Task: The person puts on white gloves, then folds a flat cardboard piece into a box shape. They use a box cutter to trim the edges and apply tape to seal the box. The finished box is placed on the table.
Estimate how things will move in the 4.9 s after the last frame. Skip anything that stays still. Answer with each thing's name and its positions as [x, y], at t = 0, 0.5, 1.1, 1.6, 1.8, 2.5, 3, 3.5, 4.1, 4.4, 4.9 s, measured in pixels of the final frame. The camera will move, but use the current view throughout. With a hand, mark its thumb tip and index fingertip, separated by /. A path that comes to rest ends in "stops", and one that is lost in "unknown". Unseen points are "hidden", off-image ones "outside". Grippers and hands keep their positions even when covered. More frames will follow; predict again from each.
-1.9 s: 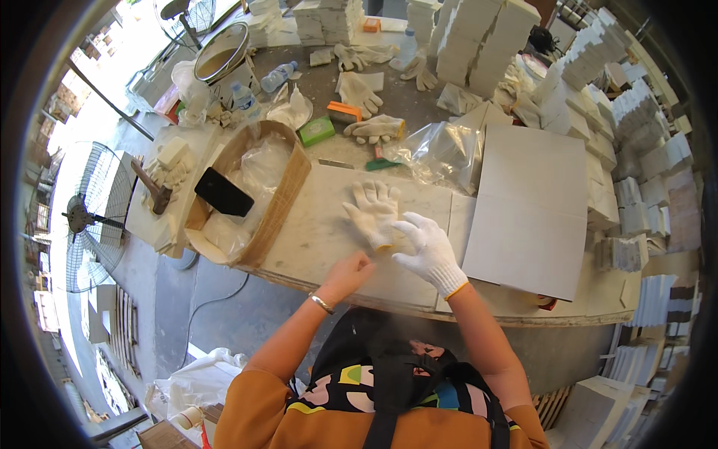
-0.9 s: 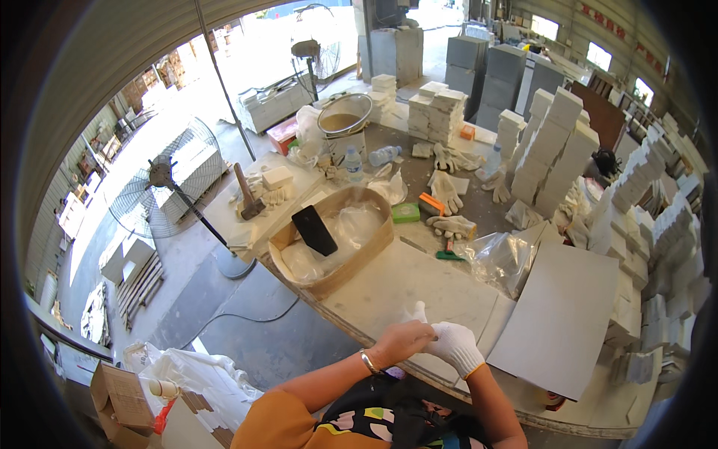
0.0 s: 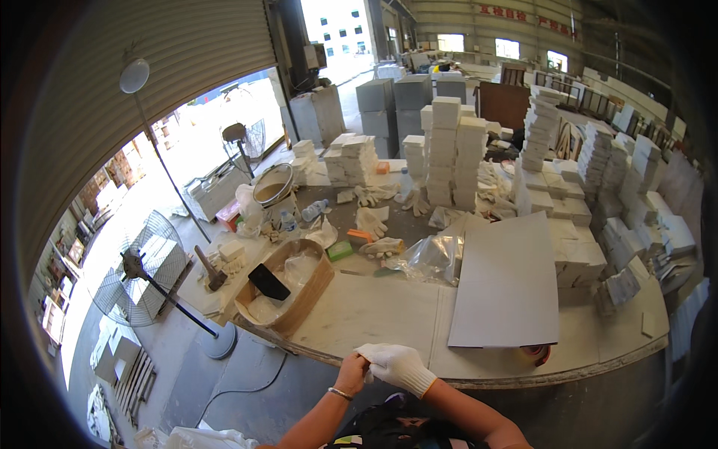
left hand: [370, 355]/[377, 348] [399, 334]/[420, 329] [406, 334]/[424, 332] [399, 302]/[413, 291] [384, 288]/[409, 297] [385, 284]/[412, 323] [400, 302]/[402, 288] [400, 291]/[418, 280] [416, 336]/[430, 339] [408, 337]/[422, 342] [399, 349]/[424, 335]
right hand: [370, 362]/[373, 360] [380, 368]/[386, 364] [383, 366]/[389, 363] [387, 361]/[394, 357] [390, 360]/[398, 357] [367, 369]/[374, 367] [377, 368]/[385, 364] [379, 372]/[386, 367] [424, 329]/[419, 321] [416, 342]/[413, 333] [424, 330]/[424, 326]

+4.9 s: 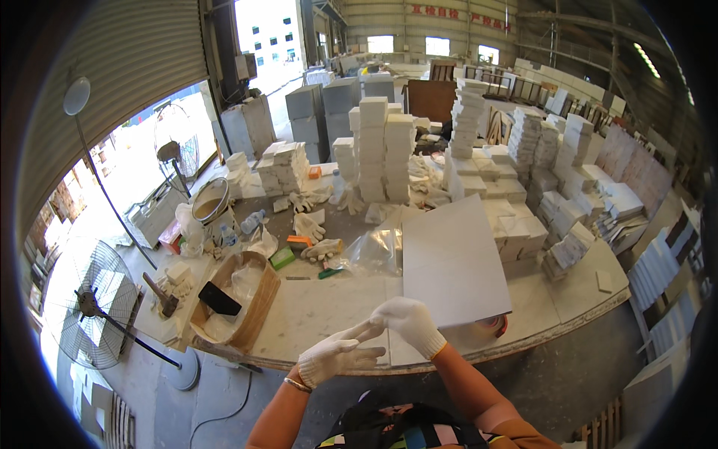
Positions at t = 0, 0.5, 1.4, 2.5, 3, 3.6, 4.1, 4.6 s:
left hand: [357, 341]/[378, 325] [373, 366]/[373, 334] [367, 348]/[362, 346] [353, 332]/[350, 326] [373, 329]/[368, 324] [386, 330]/[383, 314] [296, 281]/[325, 259] [290, 283]/[326, 257]
right hand: [377, 319]/[376, 316] [372, 323]/[372, 317] [348, 357]/[362, 343] [352, 350]/[357, 347] [339, 352]/[337, 354] [334, 353]/[334, 355] [335, 332]/[327, 336] [337, 348]/[332, 347]

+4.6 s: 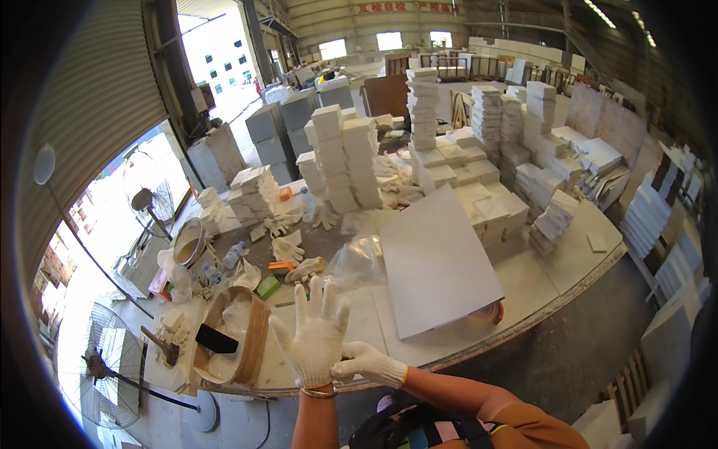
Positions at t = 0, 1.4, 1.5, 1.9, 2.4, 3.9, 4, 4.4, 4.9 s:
white cardboard box: [438, 264] [438, 264] [438, 264] [438, 264] [435, 262] [334, 321] [340, 321] [335, 309] [342, 302]
left hand: [270, 317]/[300, 285] [272, 325]/[296, 288] [273, 325]/[292, 297] [268, 326]/[301, 291] [294, 372]/[304, 362] [300, 311]/[278, 280] [298, 312]/[281, 282] [256, 294]/[255, 277] [276, 289]/[294, 282]
right hand: [331, 370]/[328, 369] [344, 387]/[344, 387] [343, 386]/[344, 387] [346, 381]/[345, 381] [475, 257]/[491, 234] [356, 324]/[367, 315] [362, 318]/[376, 312] [362, 281]/[374, 274] [355, 329]/[364, 308]

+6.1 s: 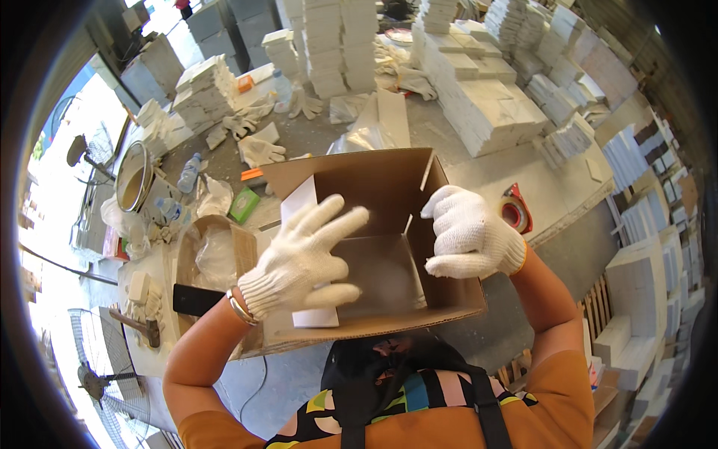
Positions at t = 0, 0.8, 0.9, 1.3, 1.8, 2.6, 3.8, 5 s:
white cardboard box: [376, 247] [375, 283] [374, 283] [362, 282] [369, 267] [369, 278] [370, 248] [370, 274]
left hand: [346, 297]/[337, 278] [378, 346]/[393, 321] [394, 333]/[404, 295] [401, 312]/[407, 278] [299, 247]/[332, 221] [345, 312]/[296, 280] [311, 275]/[309, 248] [434, 304]/[453, 295]
right hand: [430, 270]/[461, 255] [372, 263]/[358, 266] [385, 223]/[364, 224] [469, 363]/[425, 331] [408, 286]/[406, 269] [405, 267]/[397, 235] [460, 225]/[432, 195] [461, 310]/[460, 302]

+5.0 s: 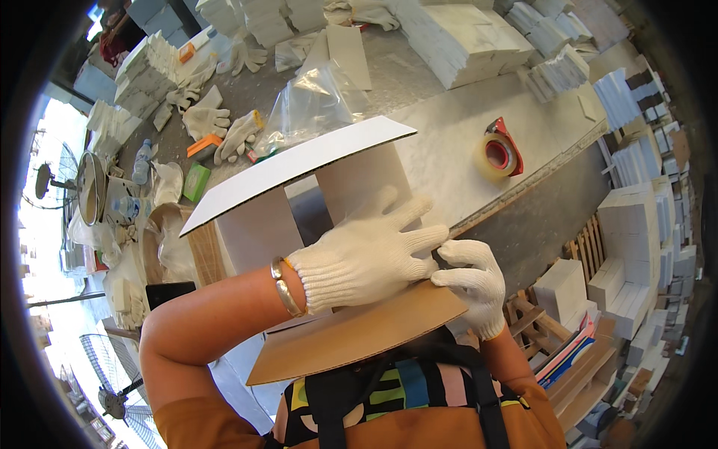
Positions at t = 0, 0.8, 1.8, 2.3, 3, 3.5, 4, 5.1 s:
white cardboard box: [325, 247] [293, 233] [304, 226] [313, 213] [298, 221] [302, 216] [305, 215] [297, 222]
left hand: [406, 276]/[429, 262] [404, 248]/[410, 229] [342, 215]/[366, 175] [355, 287]/[346, 243] [346, 284]/[334, 243] [350, 280]/[296, 224] [351, 278]/[302, 220] [277, 243]/[250, 209]
right hand: [441, 279]/[437, 273] [418, 241]/[410, 228] [403, 221]/[402, 188] [397, 210]/[388, 169] [304, 183]/[282, 146] [293, 188]/[286, 166] [277, 184]/[286, 149] [280, 184]/[275, 146]

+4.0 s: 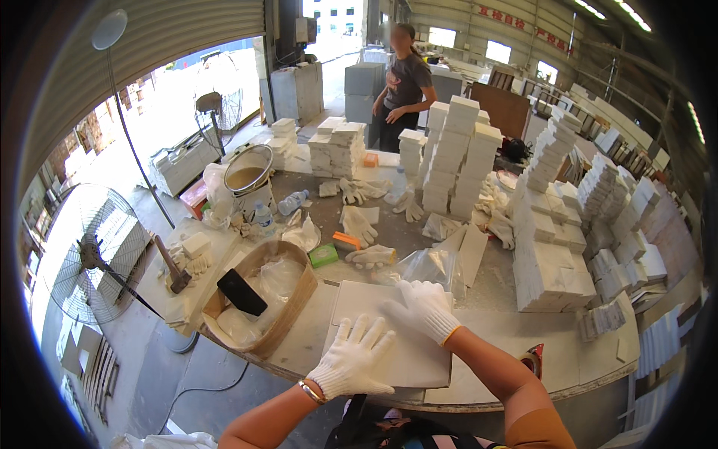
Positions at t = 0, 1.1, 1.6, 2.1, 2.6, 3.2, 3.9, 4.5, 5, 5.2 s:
white cardboard box: [390, 333] [382, 334] [387, 335] [390, 333] [386, 335] [392, 335] [392, 340] [376, 333] [381, 333] [385, 333]
left hand: [388, 386]/[389, 334] [366, 335]/[363, 305] [358, 325]/[362, 304] [356, 322]/[364, 304] [358, 325]/[367, 306] unknown
right hand: [387, 305]/[405, 290] [390, 306]/[401, 284] [435, 292]/[431, 282] [438, 290]/[436, 278] [431, 333]/[450, 299] [435, 339]/[443, 307] [442, 335]/[440, 316] [535, 371]/[553, 355] [525, 370]/[531, 354] [525, 358]/[524, 343]

